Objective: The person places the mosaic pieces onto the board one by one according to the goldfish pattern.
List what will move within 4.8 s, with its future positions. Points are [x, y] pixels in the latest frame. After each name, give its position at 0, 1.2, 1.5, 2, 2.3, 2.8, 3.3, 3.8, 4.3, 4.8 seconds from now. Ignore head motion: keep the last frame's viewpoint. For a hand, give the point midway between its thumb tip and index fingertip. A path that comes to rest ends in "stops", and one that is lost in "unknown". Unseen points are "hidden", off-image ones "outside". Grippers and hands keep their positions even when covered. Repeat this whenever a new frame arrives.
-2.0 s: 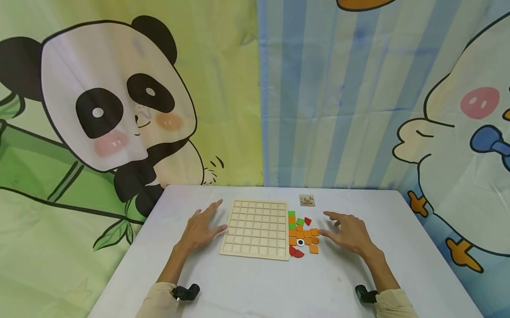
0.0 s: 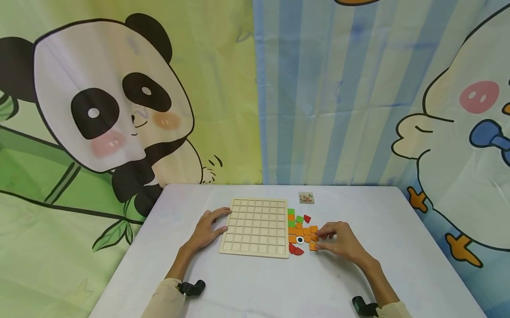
round orange mosaic piece: [308, 238] [307, 238] [308, 238] [308, 238] [308, 237] [305, 235] [299, 235] [291, 233] [285, 233] [280, 232]
right hand: [314, 243] [305, 241] [305, 242] [305, 242] [305, 241] [302, 238] [297, 238] [290, 236] [282, 236] [277, 235]

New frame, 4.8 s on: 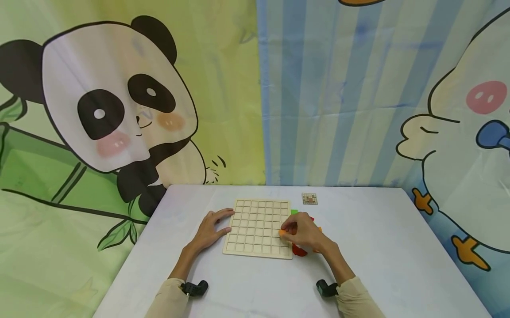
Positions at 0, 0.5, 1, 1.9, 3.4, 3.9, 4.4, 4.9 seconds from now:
round orange mosaic piece: [283, 233] [275, 233] [270, 232] [262, 230] [244, 231] [241, 230] [237, 230] [235, 230]
right hand: [280, 236] [273, 236] [267, 235] [259, 232] [241, 232] [237, 232] [233, 231] [232, 231]

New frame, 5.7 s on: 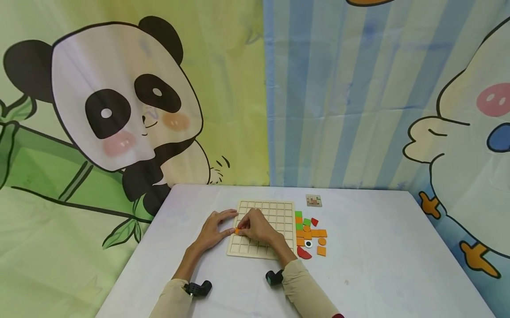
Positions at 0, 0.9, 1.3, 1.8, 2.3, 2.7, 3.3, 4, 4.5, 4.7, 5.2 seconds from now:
right hand: [235, 232] [237, 232] [246, 227] [265, 223] [283, 224] [294, 224] [302, 226] [306, 230] stops

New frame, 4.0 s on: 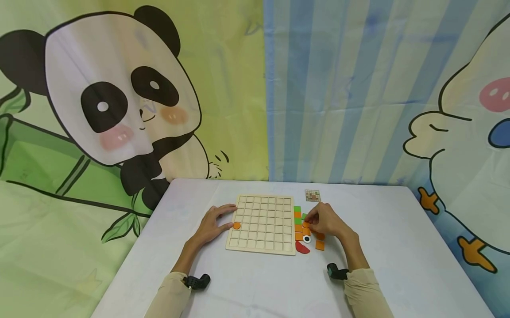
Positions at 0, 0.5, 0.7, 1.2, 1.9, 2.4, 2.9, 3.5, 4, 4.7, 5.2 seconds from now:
round orange mosaic piece: [306, 224] [306, 224] [306, 224] [306, 224] [304, 221] [301, 220] [298, 219] [294, 219] [289, 218] [280, 216] [274, 215]
right hand: [305, 225] [304, 226] [303, 227] [304, 227] [302, 224] [298, 222] [295, 222] [291, 222] [287, 220] [277, 218] [272, 217]

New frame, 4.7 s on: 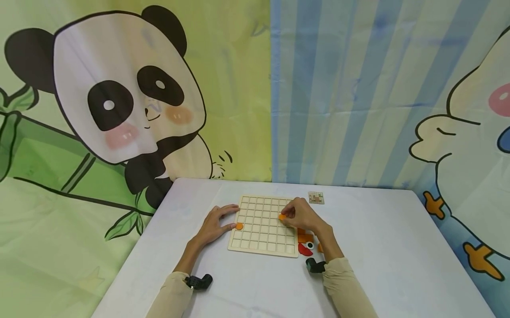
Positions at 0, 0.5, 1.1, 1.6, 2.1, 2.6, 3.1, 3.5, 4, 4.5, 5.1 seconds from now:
round orange mosaic piece: [283, 217] [277, 217] [269, 215] [265, 213] [260, 213] [253, 212] [248, 212] [246, 212] [244, 212] stops
right hand: [280, 219] [275, 218] [267, 216] [263, 214] [257, 213] [250, 212] [246, 213] [244, 211] stops

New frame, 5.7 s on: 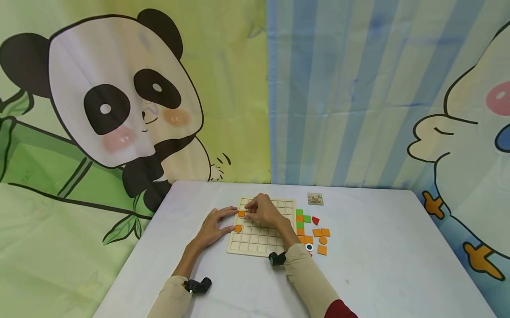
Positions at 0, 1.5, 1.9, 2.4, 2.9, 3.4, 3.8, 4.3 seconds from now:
right hand: [243, 213] [284, 213] [291, 216] [300, 219] [306, 224] [312, 229] [318, 235] [322, 242]

